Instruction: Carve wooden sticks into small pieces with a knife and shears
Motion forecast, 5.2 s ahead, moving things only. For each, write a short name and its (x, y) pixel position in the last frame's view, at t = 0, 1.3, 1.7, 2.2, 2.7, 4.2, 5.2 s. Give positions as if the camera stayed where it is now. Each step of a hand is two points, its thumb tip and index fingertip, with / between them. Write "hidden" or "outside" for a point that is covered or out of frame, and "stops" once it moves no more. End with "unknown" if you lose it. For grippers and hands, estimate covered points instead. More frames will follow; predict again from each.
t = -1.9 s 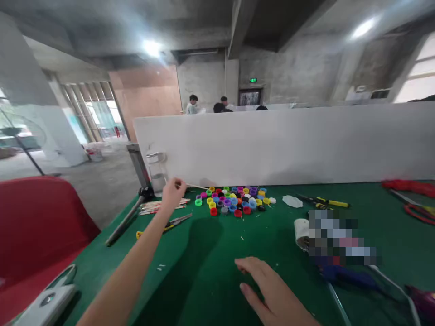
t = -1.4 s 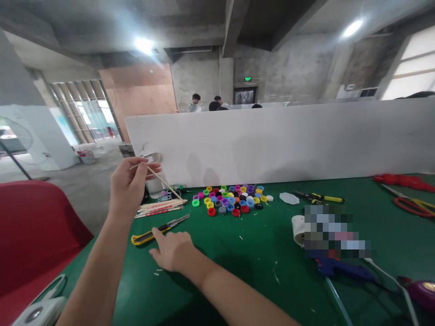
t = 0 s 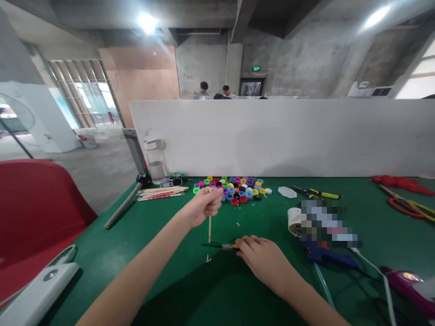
yellow and black utility knife: (234, 246) (229, 236) (229, 234) (227, 238) (231, 233) (229, 237) (227, 236)
left hand: (223, 189)/(208, 200) (221, 187)/(208, 199) (210, 182)/(201, 198) (214, 183)/(207, 200) (199, 174)/(202, 192) (221, 191)/(206, 195) (220, 190)/(206, 196)
right hand: (240, 251)/(237, 246) (229, 238)/(226, 234) (227, 235)/(221, 226) (223, 239)/(219, 229) (224, 235)/(220, 225) (223, 239)/(220, 232) (219, 240)/(215, 236)

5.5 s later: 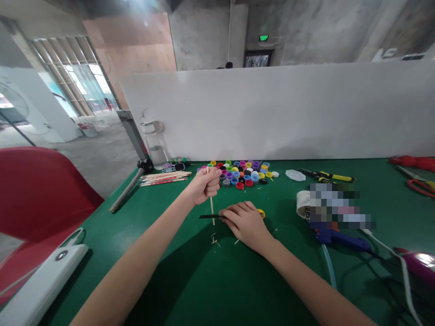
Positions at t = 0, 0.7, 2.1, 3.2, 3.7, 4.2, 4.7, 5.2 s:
wooden stick: (211, 197) (212, 197) (213, 197) (219, 197) (221, 198) stops
left hand: (222, 170)/(208, 178) (224, 172)/(210, 179) (213, 172)/(212, 176) (219, 172)/(216, 178) (220, 175)/(217, 180) (222, 176)/(217, 182) (222, 177)/(218, 183) (225, 178)/(220, 184)
right hand: (226, 218)/(221, 215) (226, 214)/(223, 202) (225, 216)/(221, 206) (227, 215)/(225, 205) (226, 218)/(225, 206) (226, 218)/(228, 216) (226, 219)/(228, 217) (225, 221)/(228, 220)

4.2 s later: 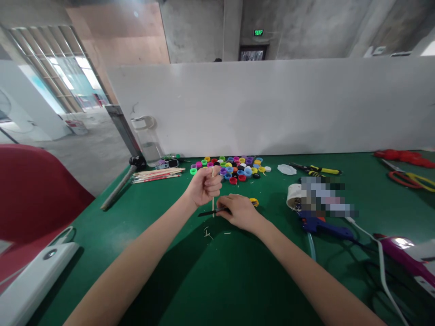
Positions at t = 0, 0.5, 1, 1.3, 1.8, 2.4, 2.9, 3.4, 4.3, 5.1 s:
left hand: (212, 171)/(208, 177) (212, 171)/(209, 178) (215, 173)/(211, 178) (210, 168)/(208, 175) (211, 165)/(209, 173) (213, 165)/(213, 175) (212, 163)/(212, 171) (213, 164)/(213, 173) (211, 164)/(213, 174) (208, 161)/(208, 170)

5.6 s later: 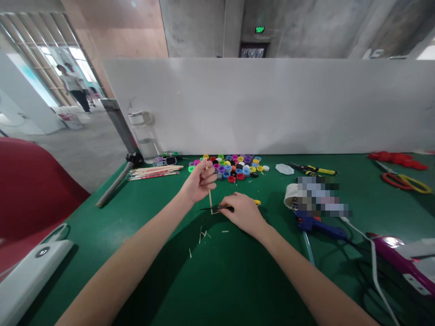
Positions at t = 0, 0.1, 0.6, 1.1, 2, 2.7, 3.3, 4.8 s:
left hand: (207, 159)/(207, 168) (208, 160)/(209, 169) (213, 165)/(213, 175) (213, 164)/(212, 177) (215, 166)/(214, 176) (212, 167)/(213, 177) (216, 172)/(216, 181) (210, 165)/(210, 176)

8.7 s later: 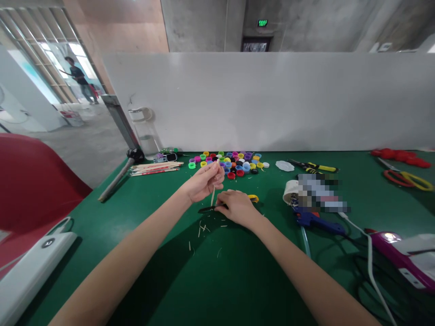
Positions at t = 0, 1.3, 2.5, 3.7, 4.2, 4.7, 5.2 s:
left hand: (219, 164)/(219, 175) (215, 163)/(214, 174) (220, 165)/(218, 176) (218, 167)/(213, 177) (217, 164)/(214, 174) (211, 159)/(212, 170) (216, 162)/(216, 174)

